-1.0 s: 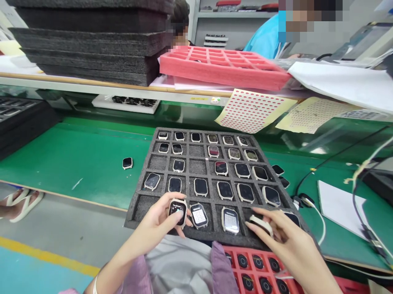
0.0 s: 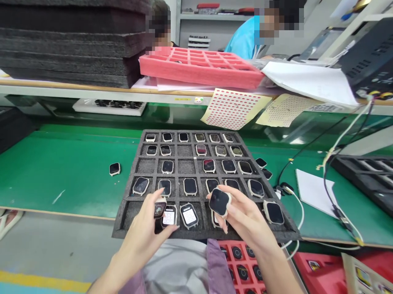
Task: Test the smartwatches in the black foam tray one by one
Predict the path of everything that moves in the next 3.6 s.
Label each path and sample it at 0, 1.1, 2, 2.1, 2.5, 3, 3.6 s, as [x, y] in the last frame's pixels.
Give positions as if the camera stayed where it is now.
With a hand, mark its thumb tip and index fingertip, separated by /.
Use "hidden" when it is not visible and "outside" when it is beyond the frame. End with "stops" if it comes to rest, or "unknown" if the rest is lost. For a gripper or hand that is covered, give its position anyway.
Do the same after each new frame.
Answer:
square silver smartwatch: [160, 210] [157, 211] [157, 210] [158, 213] [155, 210] [162, 208] [173, 211]
square silver smartwatch: [219, 202] [217, 211] [217, 211] [216, 211] [218, 211] [213, 209] [201, 211]
left hand: [172, 221]/[163, 189] [165, 212]/[166, 197] [164, 212]/[165, 198] [165, 212]/[166, 199] [163, 211]/[162, 197] [169, 213]/[168, 186] [174, 214]/[178, 190]
right hand: [227, 202]/[215, 183] [224, 209]/[212, 193] [223, 210]/[212, 195] [223, 210]/[212, 195] [223, 210]/[213, 194] [221, 202]/[206, 189] [203, 209]/[195, 187]

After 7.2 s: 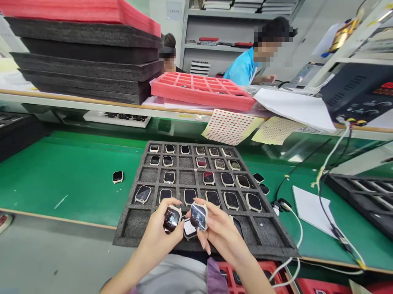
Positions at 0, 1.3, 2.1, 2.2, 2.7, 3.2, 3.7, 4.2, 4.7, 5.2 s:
square silver smartwatch: [172, 219] [168, 225] [168, 226] [170, 221] [173, 221] [175, 224] [171, 220] [172, 220] [157, 219] [140, 220]
square silver smartwatch: [198, 216] [202, 227] [202, 225] [202, 222] [204, 221] [204, 225] [234, 240] [269, 228] stops
square silver smartwatch: [254, 202] [254, 202] [254, 202] [254, 202] [254, 202] [254, 202] [254, 202] [254, 202] [251, 198] [253, 189]
left hand: [178, 222]/[180, 204] [176, 226]/[178, 212] [177, 227]/[178, 211] [183, 229]/[177, 201] [171, 218]/[179, 201] [174, 221]/[180, 204] [171, 221]/[177, 201] [176, 218]/[180, 203] [164, 230]/[160, 197] [149, 194]/[146, 190]
right hand: [205, 217]/[195, 199] [206, 229]/[191, 209] [207, 227]/[194, 208] [209, 224]/[197, 202] [206, 222]/[198, 200] [203, 222]/[198, 203] [232, 256]/[224, 218] [270, 235]/[262, 211] [245, 196]/[249, 192] [248, 186]/[246, 180]

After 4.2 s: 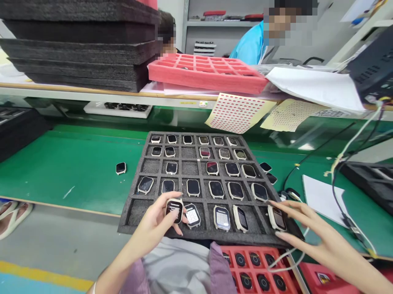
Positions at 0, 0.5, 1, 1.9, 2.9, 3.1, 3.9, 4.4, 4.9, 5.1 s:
square silver smartwatch: [174, 211] [160, 209] [143, 211] stops
square silver smartwatch: [260, 192] [258, 189] [262, 180] [220, 148] [214, 155] [214, 157] [213, 158] [211, 158] stops
square silver smartwatch: [146, 185] [146, 185] [146, 182] [182, 152] [181, 159] [180, 159] [180, 159] [181, 158] [188, 161] [189, 163]
left hand: [178, 209]/[182, 194] [167, 220]/[162, 188] [151, 185]/[148, 181] [189, 156]/[191, 147] [185, 166]/[189, 155] [184, 165]/[188, 154] [184, 166]/[187, 155] [189, 167]/[190, 153] [187, 166]/[193, 157] [188, 167]/[194, 159]
right hand: [277, 225]/[269, 202] [252, 186]/[256, 182] [256, 176]/[254, 170] [223, 149]/[210, 143] [214, 162]/[204, 153] [214, 163]/[204, 154] [214, 164]/[203, 156] [214, 160]/[203, 154] [210, 164]/[202, 154] [210, 164]/[202, 155]

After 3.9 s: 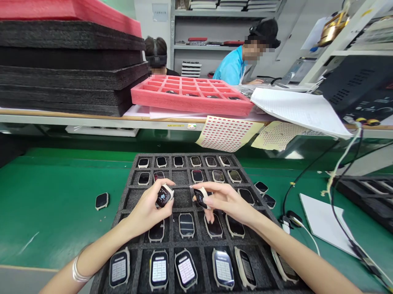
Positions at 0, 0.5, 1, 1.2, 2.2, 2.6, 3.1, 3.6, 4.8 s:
square silver smartwatch: [201, 198] [199, 197] [198, 198] [198, 199] [261, 215] [261, 221] hidden hidden [267, 231]
square silver smartwatch: [164, 195] [165, 195] [174, 198] [176, 200] [172, 200] [170, 202] [144, 216] [131, 226] [131, 226]
square silver smartwatch: [235, 226] [235, 226] [235, 226] [235, 226] [235, 226] [235, 226] [235, 226] [209, 193] [202, 208]
square silver smartwatch: [157, 231] [157, 231] [157, 231] [157, 231] [157, 231] [157, 231] [157, 231] [158, 230] [176, 216]
left hand: [171, 200]/[174, 186] [175, 204]/[176, 184] [174, 201]/[180, 189] [175, 203]/[181, 191] [179, 201]/[181, 191] [179, 199]/[180, 191] [149, 224]/[154, 201] [161, 225]/[158, 224] [183, 202]/[186, 200]
right hand: [204, 200]/[192, 187] [204, 195]/[191, 185] [200, 198]/[191, 184] [200, 199]/[191, 185] [257, 223]/[246, 203] [262, 223]/[251, 209] [229, 224]/[229, 220] [212, 194]/[202, 179] [208, 208]/[193, 191]

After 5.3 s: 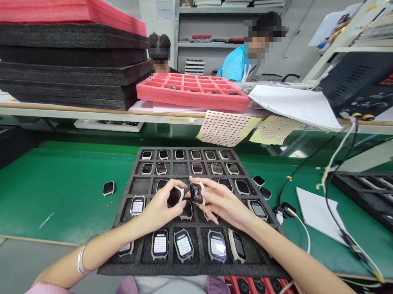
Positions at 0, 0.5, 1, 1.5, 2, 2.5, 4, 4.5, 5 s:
square silver smartwatch: [197, 193] [197, 198] [198, 200] [198, 201] [198, 201] [197, 199] [231, 206] hidden hidden
square silver smartwatch: [209, 210] [209, 210] [209, 210] [209, 210] [209, 210] [209, 210] [209, 210] [208, 211] [201, 206]
right hand: [202, 191]/[191, 178] [201, 197]/[189, 183] [200, 199]/[189, 186] [200, 199]/[189, 186] [200, 200]/[189, 187] [201, 195]/[190, 185] [230, 216]/[221, 198] [209, 216]/[201, 208] [196, 201]/[198, 202]

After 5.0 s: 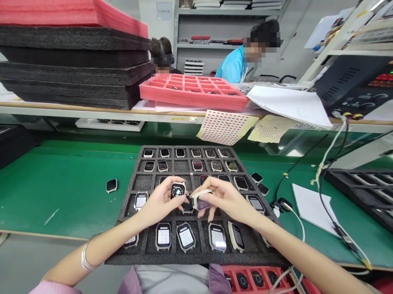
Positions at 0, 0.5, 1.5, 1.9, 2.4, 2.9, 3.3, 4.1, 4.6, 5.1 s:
square silver smartwatch: [203, 199] [204, 191] [198, 191] [198, 194] [198, 194] [198, 194] [200, 195] [198, 191] [200, 193] [201, 194]
left hand: [186, 195]/[184, 182] [185, 195]/[183, 180] [183, 196]/[183, 185] [180, 200]/[183, 193] [179, 200]/[182, 191] [179, 199]/[181, 192] [179, 200]/[181, 193] [179, 193]/[184, 182] stops
right hand: [198, 194]/[200, 196] [200, 188]/[196, 190] [202, 189]/[189, 177] [201, 191]/[188, 179] [200, 192]/[189, 184] [201, 194]/[190, 182] [203, 192]/[192, 181] [202, 188]/[192, 181] [201, 193]/[193, 177] [198, 208]/[193, 181]

